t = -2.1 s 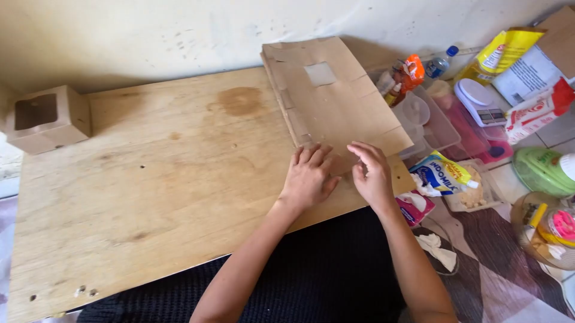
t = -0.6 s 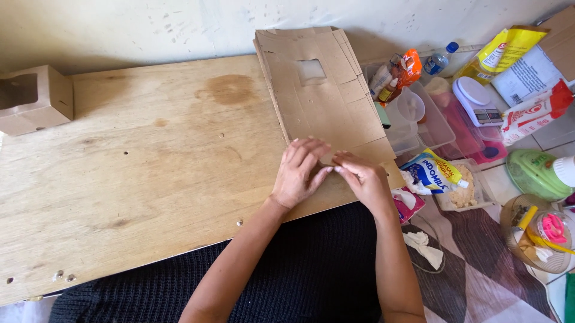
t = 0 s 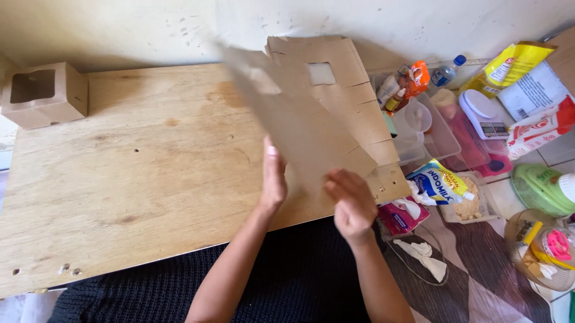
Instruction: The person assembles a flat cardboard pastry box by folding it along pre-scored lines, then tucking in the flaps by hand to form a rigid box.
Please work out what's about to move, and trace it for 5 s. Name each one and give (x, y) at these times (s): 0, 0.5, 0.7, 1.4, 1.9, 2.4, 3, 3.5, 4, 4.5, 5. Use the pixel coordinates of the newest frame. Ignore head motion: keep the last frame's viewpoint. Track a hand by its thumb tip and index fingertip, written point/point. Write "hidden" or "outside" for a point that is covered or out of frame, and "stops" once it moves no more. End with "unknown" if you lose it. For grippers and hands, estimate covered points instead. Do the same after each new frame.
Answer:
flat brown cardboard box blank with window: (296, 121) (235, 118) (217, 115) (205, 142) (199, 141) (207, 139) (211, 133) (212, 132) stops
left hand: (272, 145)/(268, 128) (253, 205)/(226, 156) (261, 213)/(263, 185) (235, 212)/(245, 195) (230, 209)/(237, 199) (222, 211)/(229, 201) (216, 189)/(222, 193) (222, 185)/(219, 165) (235, 184)/(233, 178) (232, 173)/(229, 171) (229, 179)/(224, 175)
right hand: (340, 192)/(326, 183) (272, 226)/(275, 216) (276, 204)/(278, 185) (265, 210)/(293, 184) (250, 212)/(246, 187) (265, 202)/(249, 190) (252, 185)/(247, 185) (240, 187)/(243, 166) (251, 178)/(241, 172) (235, 147)/(239, 166) (244, 174)/(241, 172)

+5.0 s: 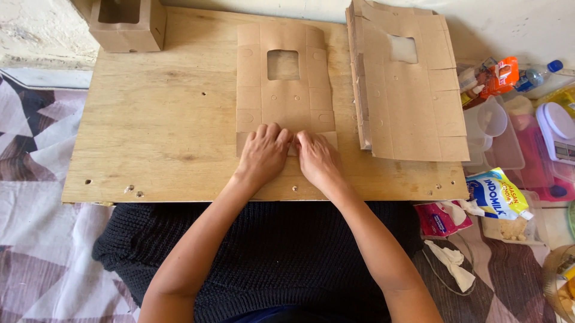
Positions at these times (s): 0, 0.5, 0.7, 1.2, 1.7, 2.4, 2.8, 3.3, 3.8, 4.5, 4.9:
flat brown cardboard box blank with window: (285, 92) (287, 93) (285, 93) (286, 95) (285, 96) (287, 97) (284, 95) (286, 95) (287, 99) (293, 138) (296, 139)
left hand: (286, 146)/(282, 141) (284, 147)/(279, 142) (279, 145)/(280, 143) (288, 152)/(281, 144) (278, 148)/(280, 144) (272, 148)/(283, 143) (275, 152)/(282, 140) (278, 148)/(267, 128) (267, 163)/(277, 164) (236, 189)/(229, 148) (241, 175)/(258, 160)
right hand: (303, 144)/(299, 141) (307, 155)/(308, 154) (311, 154)/(311, 152) (298, 150)/(309, 148) (310, 153)/(309, 149) (309, 157)/(311, 147) (299, 155)/(308, 149) (300, 155)/(311, 147) (324, 163)/(336, 149) (325, 167)/(321, 154) (334, 169)/(325, 163)

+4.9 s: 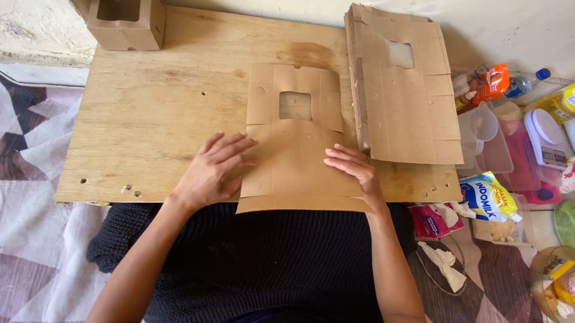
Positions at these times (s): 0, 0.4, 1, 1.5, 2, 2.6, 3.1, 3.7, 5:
flat brown cardboard box blank with window: (295, 139) (290, 141) (297, 115) (290, 113) stops
left hand: (239, 174)/(257, 159) (254, 187)/(272, 165) (262, 140)/(263, 148) (260, 125)/(231, 81) (295, 170)/(291, 148) (284, 165)/(288, 150) (291, 168)/(290, 152) (282, 166)/(283, 153) (278, 166)/(285, 151)
right hand: (332, 169)/(323, 163) (315, 188)/(312, 165) (318, 157)/(329, 141) (310, 146)/(334, 124) (314, 143)/(339, 120) (296, 160)/(295, 153) (302, 159)/(297, 155) (306, 165)/(296, 155) (310, 165)/(301, 155)

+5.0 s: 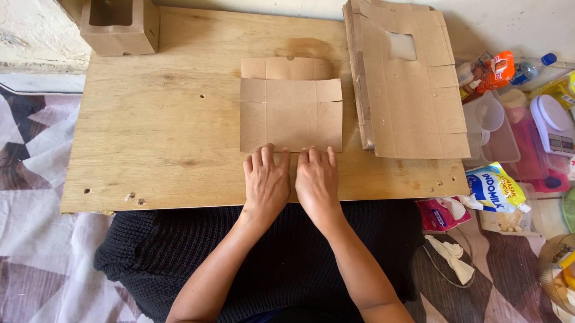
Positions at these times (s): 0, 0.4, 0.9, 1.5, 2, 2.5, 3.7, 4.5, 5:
flat brown cardboard box blank with window: (291, 109) (293, 109) (291, 108) (292, 109) (291, 109) (288, 110) (287, 93) (263, 130) (264, 142)
left hand: (278, 167)/(284, 151) (285, 166)/(286, 151) (284, 168)/(286, 151) (280, 167)/(285, 154) (267, 165)/(281, 154) (251, 157)/(257, 147) (216, 133)/(203, 122) (228, 152)/(248, 136) (246, 182)/(251, 165)
right hand: (311, 165)/(301, 154) (306, 167)/(293, 152) (308, 173)/(305, 154) (310, 166)/(302, 156) (318, 162)/(315, 147) (327, 161)/(362, 127) (339, 140)/(412, 107) (332, 165)/(320, 160) (331, 173)/(328, 139)

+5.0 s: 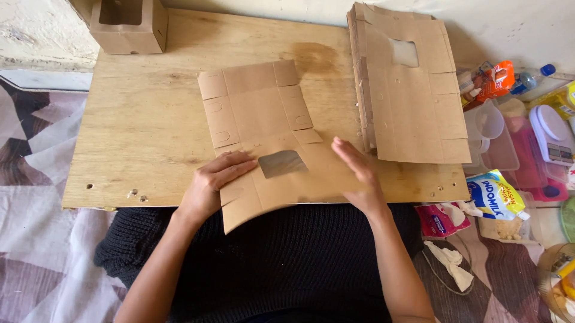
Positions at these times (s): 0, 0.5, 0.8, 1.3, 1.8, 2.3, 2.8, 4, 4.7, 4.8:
flat brown cardboard box blank with window: (270, 142) (270, 147) (267, 150) (268, 153) (267, 149) (265, 121) (260, 117) (268, 116) stops
left hand: (251, 180)/(257, 163) (251, 196)/(258, 174) (253, 198)/(258, 177) (221, 181)/(260, 174) (262, 173)/(284, 159) (186, 116)/(228, 113) (277, 195)/(272, 162) (273, 185)/(275, 161) (276, 179)/(277, 163) (274, 179)/(276, 163)
right hand: (334, 174)/(332, 141) (312, 204)/(298, 167) (310, 176)/(302, 166) (311, 175)/(302, 164) (305, 167)/(300, 160) (296, 140)/(309, 133) (296, 141)/(312, 124) (278, 169)/(279, 160) stops

